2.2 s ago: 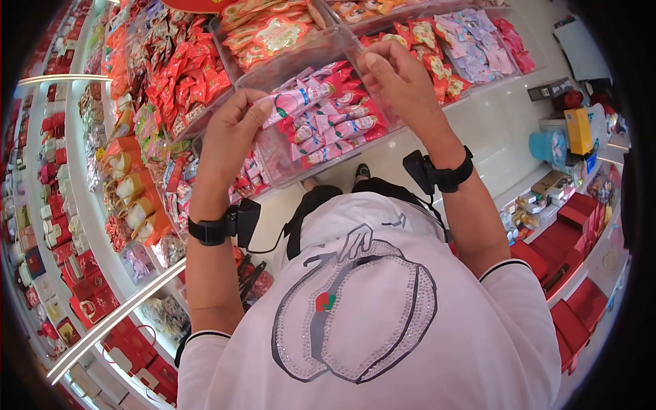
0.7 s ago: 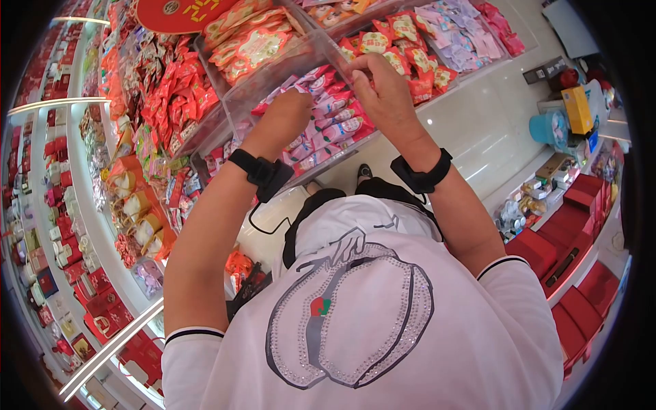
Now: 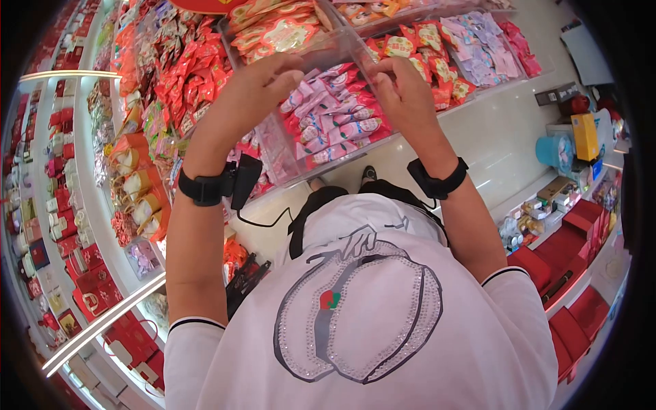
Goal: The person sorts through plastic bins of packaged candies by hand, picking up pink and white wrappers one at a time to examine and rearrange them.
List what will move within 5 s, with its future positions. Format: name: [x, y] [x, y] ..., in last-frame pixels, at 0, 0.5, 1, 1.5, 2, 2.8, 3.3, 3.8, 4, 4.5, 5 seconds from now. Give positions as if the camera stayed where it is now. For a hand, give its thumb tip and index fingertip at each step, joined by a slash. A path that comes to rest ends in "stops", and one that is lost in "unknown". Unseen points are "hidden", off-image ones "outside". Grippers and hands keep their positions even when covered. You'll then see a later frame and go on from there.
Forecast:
pink and white candy packet: hidden hidden hidden hidden [229, 147] [315, 97] [335, 87] hidden hidden hidden hidden
left hand: [298, 76]/[300, 64] [219, 145]/[222, 146] [259, 158]/[258, 160] [274, 157]/[269, 165] [236, 160]/[229, 155] [299, 112]/[300, 111] [311, 98]/[308, 95] [321, 97]/[320, 95] [320, 96]/[322, 92] [198, 85]/[204, 85] [225, 163]/[221, 165]
right hand: [382, 77]/[382, 70] [351, 91]/[347, 82] [350, 95]/[345, 89] [344, 99]/[340, 92] [284, 109]/[284, 94] [341, 67]/[336, 72] [383, 65]/[378, 55] [382, 66]/[378, 58] [382, 68]/[379, 59] [351, 85]/[347, 77] [328, 103]/[327, 96]

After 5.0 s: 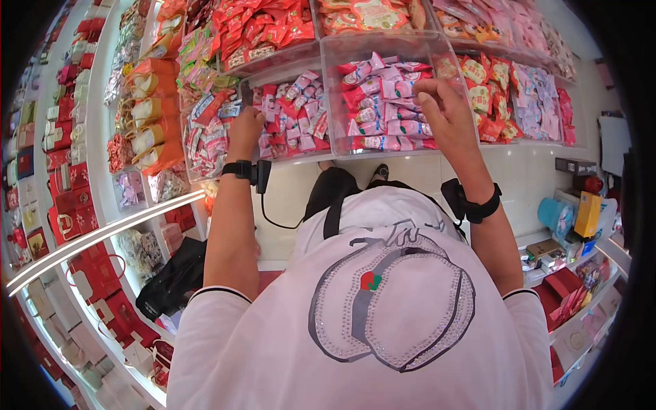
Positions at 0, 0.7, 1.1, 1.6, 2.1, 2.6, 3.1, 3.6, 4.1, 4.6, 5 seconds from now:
pink and white candy packet: hidden [267, 104] [275, 87] [326, 68] [378, 77] [403, 88] [424, 70] [437, 59] hidden hidden hidden
left hand: [262, 113]/[256, 114] [262, 120]/[261, 126] [265, 114]/[264, 114] [314, 104]/[315, 100] [335, 57]/[345, 68] [357, 69]/[367, 72] [372, 48]/[379, 55] [436, 52]/[434, 64] [414, 72]/[419, 60] [416, 73]/[416, 66] [422, 49]/[410, 37]
right hand: [421, 96]/[418, 89] [402, 85]/[394, 79] [294, 88]/[290, 81] [324, 67]/[320, 70] [389, 91]/[381, 70] [430, 93]/[419, 72] [456, 82]/[447, 68] [452, 100]/[448, 78] [495, 110]/[491, 98] [490, 110]/[486, 98] [478, 103]/[473, 92]

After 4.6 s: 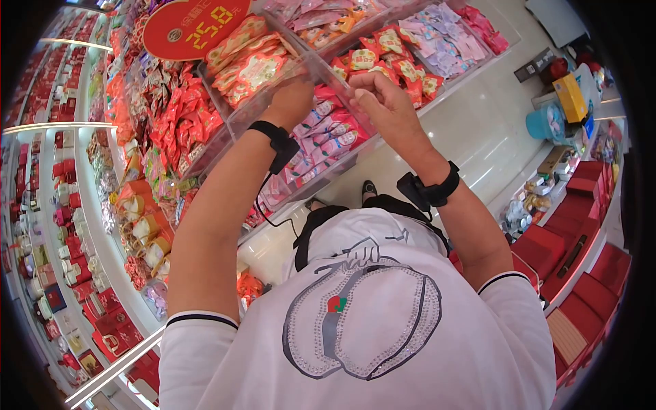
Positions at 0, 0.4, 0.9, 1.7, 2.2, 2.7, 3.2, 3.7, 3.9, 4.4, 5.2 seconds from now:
pink and white candy packet: hidden hidden hidden [203, 184] [249, 143] [295, 119] [299, 85] hidden hidden hidden hidden
left hand: [310, 99]/[308, 93] [272, 92]/[265, 86] [220, 192]/[213, 187] [199, 192]/[203, 181] [235, 144]/[251, 135] [287, 136]/[287, 129] [291, 87]/[285, 81] [299, 86]/[302, 79] [298, 84]/[299, 80] [276, 130]/[282, 114] [275, 117]/[277, 107]
right hand: [359, 93]/[352, 85] [343, 96]/[336, 89] [315, 107]/[309, 102] [278, 126]/[278, 114] [258, 124]/[260, 122] [314, 96]/[312, 96] [342, 85]/[337, 80] [342, 85]/[337, 81] [340, 86]/[336, 82] [338, 86]/[333, 84] [334, 87]/[329, 86]

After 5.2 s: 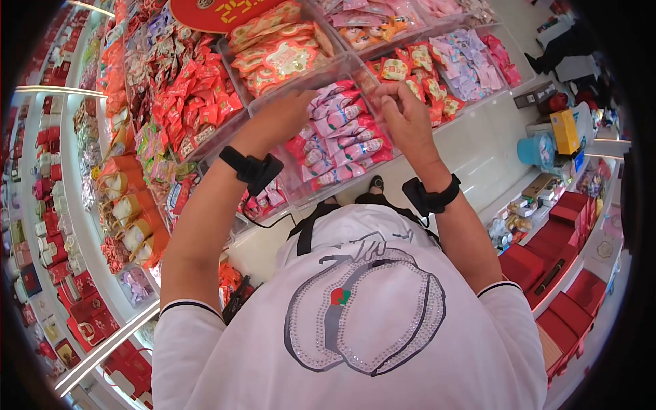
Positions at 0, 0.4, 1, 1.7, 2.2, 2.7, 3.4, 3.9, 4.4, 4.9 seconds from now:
pink and white candy packet: hidden hidden hidden hidden hidden [221, 151] [265, 141] [303, 167] [315, 188] [316, 188]
left hand: [308, 112]/[309, 101] [310, 102]/[314, 100] [285, 96]/[288, 87] [243, 161]/[241, 151] [248, 155]/[250, 149] [223, 172]/[228, 168] [274, 164]/[281, 156] [218, 182]/[225, 175] [217, 181]/[224, 176] [261, 175]/[256, 173]
right hand: [385, 98]/[379, 94] [384, 99]/[378, 96] [383, 101]/[376, 95] [364, 107]/[358, 104] [387, 120]/[382, 115] [338, 116]/[333, 110] [276, 143]/[282, 145] [324, 157]/[324, 154] [333, 182]/[330, 179] [307, 142]/[305, 140]

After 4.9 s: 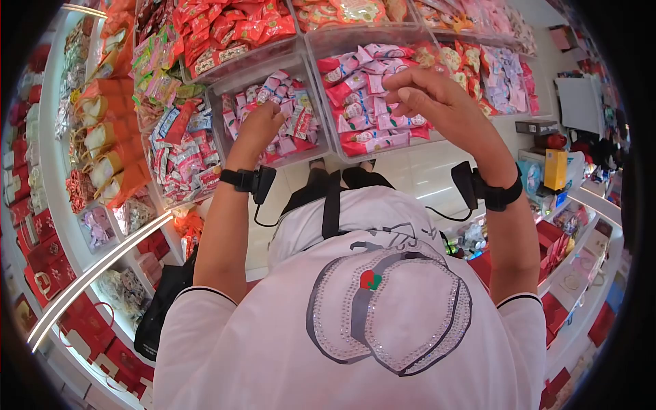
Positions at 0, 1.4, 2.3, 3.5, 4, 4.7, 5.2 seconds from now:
pink and white candy packet: hidden hidden [297, 83] [358, 92] [362, 132] [358, 140] [365, 136]
left hand: [285, 116]/[277, 113] [299, 115]/[288, 97] [253, 93]/[254, 84] [258, 128]/[265, 125] [264, 125]/[271, 125] [262, 116]/[268, 120] [284, 119]/[278, 113]
right hand: [404, 90]/[390, 88] [403, 107]/[391, 104] [366, 100]/[354, 96] [379, 93]/[374, 83] [379, 127]/[371, 122] [377, 138]/[368, 140] [384, 123]/[374, 118]

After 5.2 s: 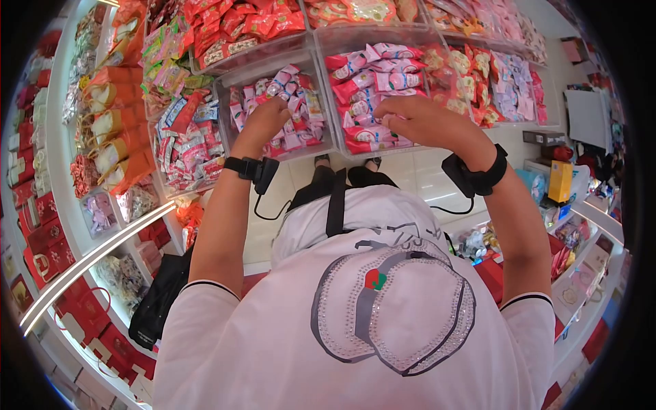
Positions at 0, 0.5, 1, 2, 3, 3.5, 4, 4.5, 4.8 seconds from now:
pink and white candy packet: hidden hidden hidden [313, 76] [393, 78] [374, 115] [371, 113] stops
left hand: [290, 114]/[284, 108] [278, 97]/[267, 85] [282, 101]/[268, 97] [305, 100]/[295, 83] [321, 66]/[316, 60] [289, 90]/[288, 86] [283, 96]/[283, 93] [285, 102]/[285, 101] [285, 108]/[285, 107]
right hand: [388, 122]/[379, 117] [407, 107]/[399, 103] [407, 105]/[397, 105] [392, 73]/[380, 57] [421, 77]/[415, 72] [398, 106]/[395, 100] [401, 115]/[392, 108] [395, 122]/[394, 112] [391, 124]/[391, 113]

